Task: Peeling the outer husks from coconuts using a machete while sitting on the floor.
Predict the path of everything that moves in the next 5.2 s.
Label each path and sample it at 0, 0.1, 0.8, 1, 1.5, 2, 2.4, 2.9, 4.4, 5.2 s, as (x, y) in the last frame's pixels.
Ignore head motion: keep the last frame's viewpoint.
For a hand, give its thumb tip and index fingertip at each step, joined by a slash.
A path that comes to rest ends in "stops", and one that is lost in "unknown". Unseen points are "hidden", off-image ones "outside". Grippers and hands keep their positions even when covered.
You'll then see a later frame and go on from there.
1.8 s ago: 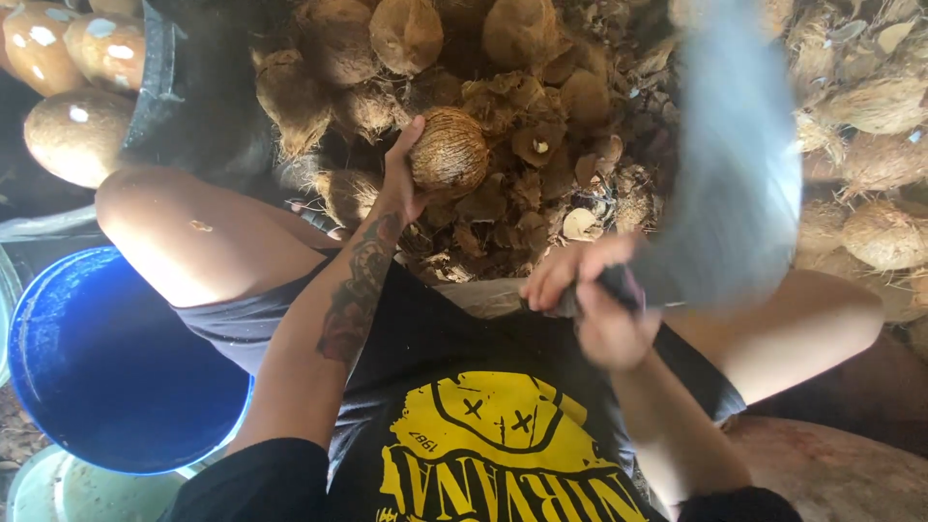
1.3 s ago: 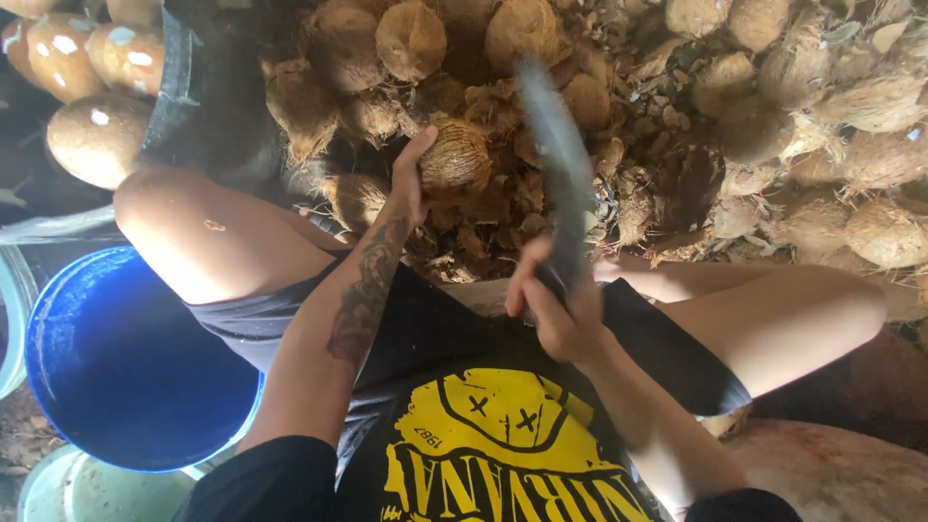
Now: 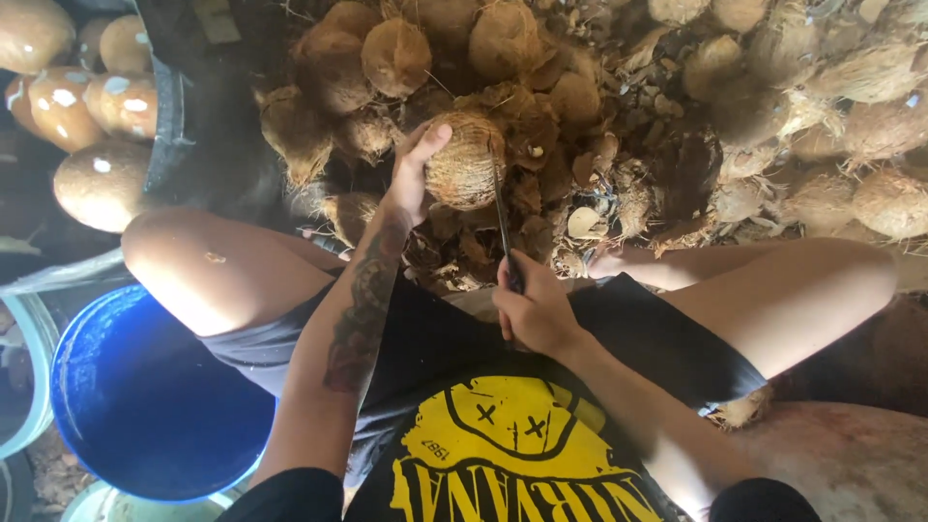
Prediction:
brown coconut: (464, 160) (457, 164) (449, 169) (444, 170) (446, 166) (450, 156) (441, 163) (447, 165) (453, 163) (449, 170)
curved machete with dark handle: (503, 220) (505, 202) (577, 188) (573, 311) (653, 348) (487, 203) (629, 229) (526, 180) (565, 232) (529, 226)
left hand: (450, 116)/(450, 116) (428, 109)/(455, 121) (419, 133)/(449, 138) (402, 131)/(437, 135) (416, 122)/(438, 128) (419, 117)/(444, 127) (404, 125)/(432, 133) (396, 119)/(440, 115) (437, 130)/(429, 127) (413, 130)/(434, 132)
right hand: (501, 296)/(501, 301) (502, 289)/(505, 305) (527, 298)/(536, 326) (517, 311)/(524, 304) (531, 299)/(531, 299) (489, 284)/(491, 279) (513, 298)/(556, 253) (525, 265)/(524, 265) (512, 281)/(516, 266) (514, 251)/(508, 265)

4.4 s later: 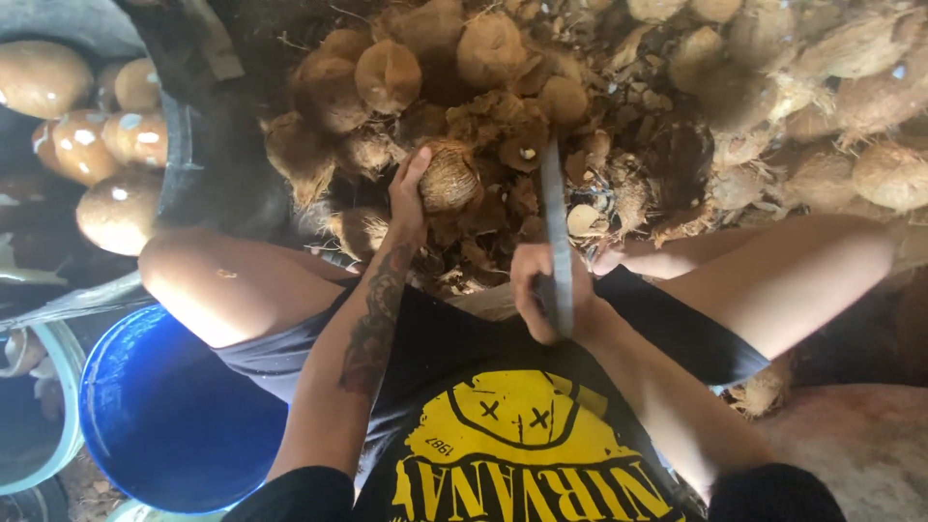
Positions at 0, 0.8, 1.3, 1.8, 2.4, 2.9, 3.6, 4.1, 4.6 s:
brown coconut: (448, 175) (445, 183) (442, 182) (436, 175) (438, 182) (433, 173) (443, 163) (435, 159) (438, 174)
curved machete with dark handle: (557, 232) (527, 230) (648, 270) (659, 236) (647, 166) (524, 183) (539, 162) (522, 227) (487, 199)
left hand: (429, 145)/(423, 143) (406, 147)/(428, 148) (406, 145)/(436, 145) (400, 130)/(423, 140) (393, 146)/(430, 144) (384, 147)/(419, 132) (402, 151)/(415, 133) (394, 148)/(418, 135) (417, 140)/(432, 148)
right hand: (509, 283)/(513, 269) (513, 256)/(509, 270) (524, 273)/(528, 270) (535, 293)/(551, 295) (549, 289)/(550, 291) (523, 261)/(518, 260) (531, 247)/(528, 265) (509, 278)/(516, 291) (508, 260)/(511, 257)

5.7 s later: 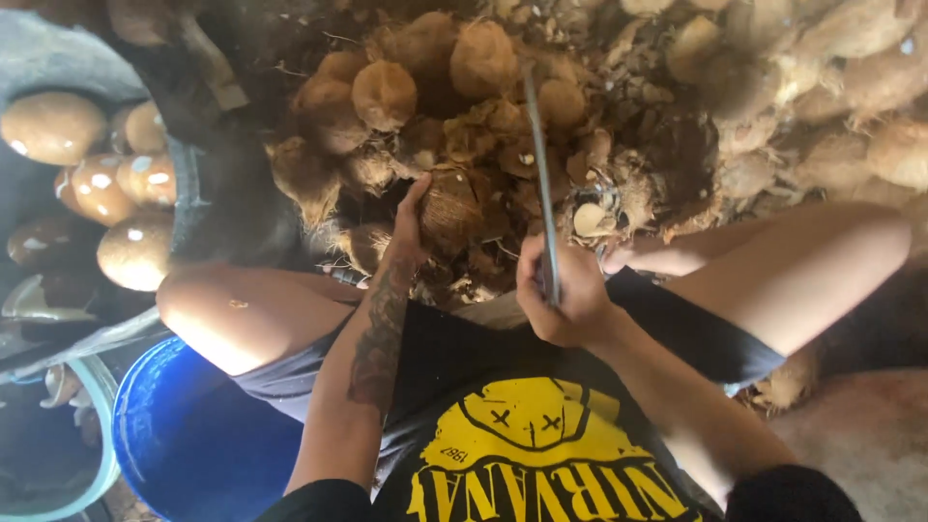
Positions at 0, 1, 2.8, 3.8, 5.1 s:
brown coconut: (455, 206) (446, 186) (438, 194) (434, 199) (433, 175)
curved machete with dark handle: (542, 181) (514, 224) (505, 229) (527, 218) (539, 244)
left hand: (430, 168)/(439, 174) (399, 161)/(424, 145) (420, 164)/(420, 159) (382, 173)/(416, 165) (390, 165)/(415, 143)
right hand: (519, 269)/(520, 274) (520, 278)/(519, 281) (515, 286)/(521, 280) (509, 285)/(516, 281) (528, 280)/(539, 285)

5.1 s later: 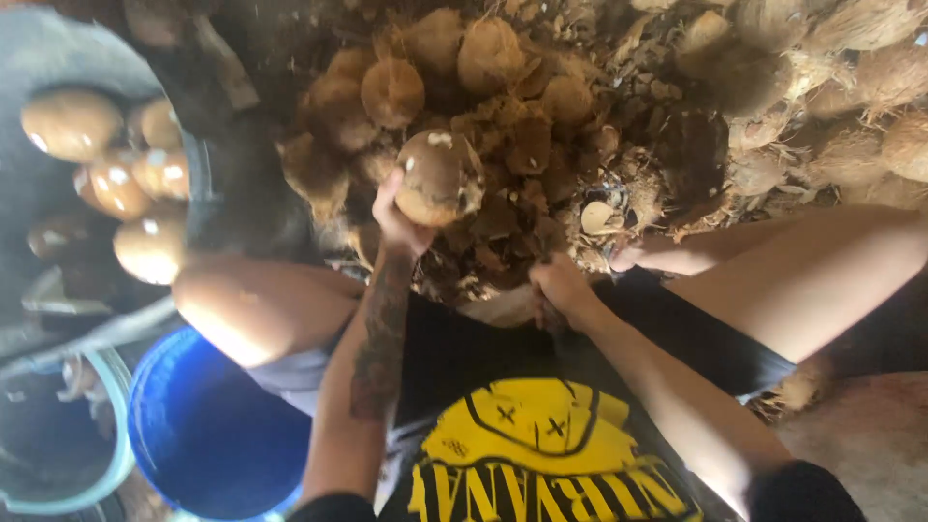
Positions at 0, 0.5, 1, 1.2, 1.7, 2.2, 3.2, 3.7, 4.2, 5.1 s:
brown coconut: (438, 177) (442, 184) (447, 183) (444, 182) (446, 192) (445, 184) (437, 176) (452, 189) (447, 202) (461, 220)
curved machete with dark handle: (542, 246) (494, 215) (634, 228) (492, 206) (649, 228) (499, 218) (530, 228) (505, 245) (504, 220) (508, 192)
left hand: (396, 166)/(421, 145) (422, 170)/(433, 149) (419, 173)/(434, 149) (416, 172)/(431, 148) (410, 164)/(442, 161) (402, 166)/(431, 147) (434, 169)/(425, 131) (438, 193)/(447, 131) (455, 205)/(441, 152) (447, 184)/(457, 182)
right hand: (531, 282)/(541, 287) (512, 272)/(514, 279) (535, 327)/(548, 332) (535, 266)/(523, 287) (540, 292)/(555, 291) (502, 301)/(504, 293) (494, 252)/(494, 247) (502, 328)/(507, 335) (522, 282)/(526, 285) (535, 224)/(554, 204)

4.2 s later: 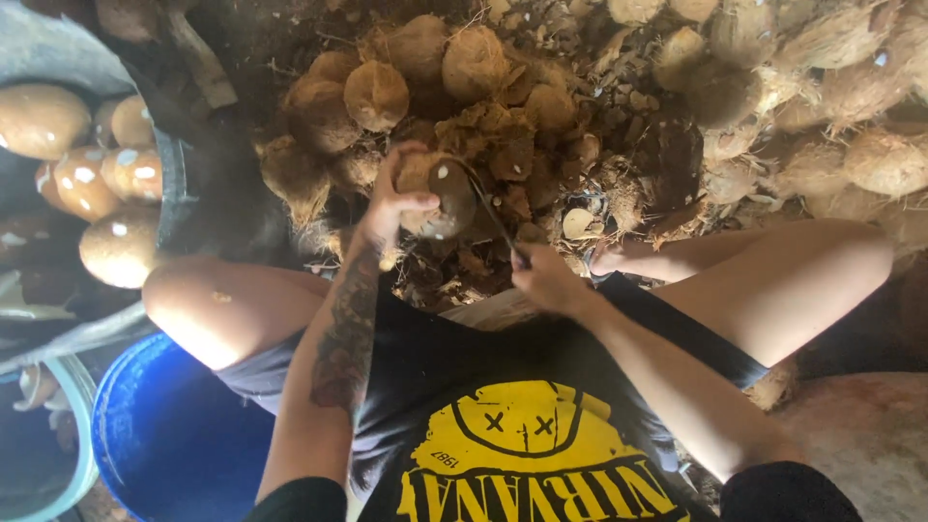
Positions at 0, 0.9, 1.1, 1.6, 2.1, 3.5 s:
brown coconut: (435, 196) (449, 215) (442, 204) (449, 188) (427, 192) (432, 204)
curved machete with dark handle: (493, 215) (497, 186) (521, 137) (520, 156) (686, 195) (587, 158)
left hand: (443, 200)/(429, 145) (435, 178)/(445, 175) (418, 165)/(443, 165) (406, 171)/(435, 153) (398, 152)/(424, 158) (413, 162)/(437, 163)
right hand: (511, 277)/(514, 279) (523, 219)/(543, 199) (530, 192)/(533, 182) (480, 176)/(496, 212) (531, 263)/(526, 279) (530, 270)/(526, 285)

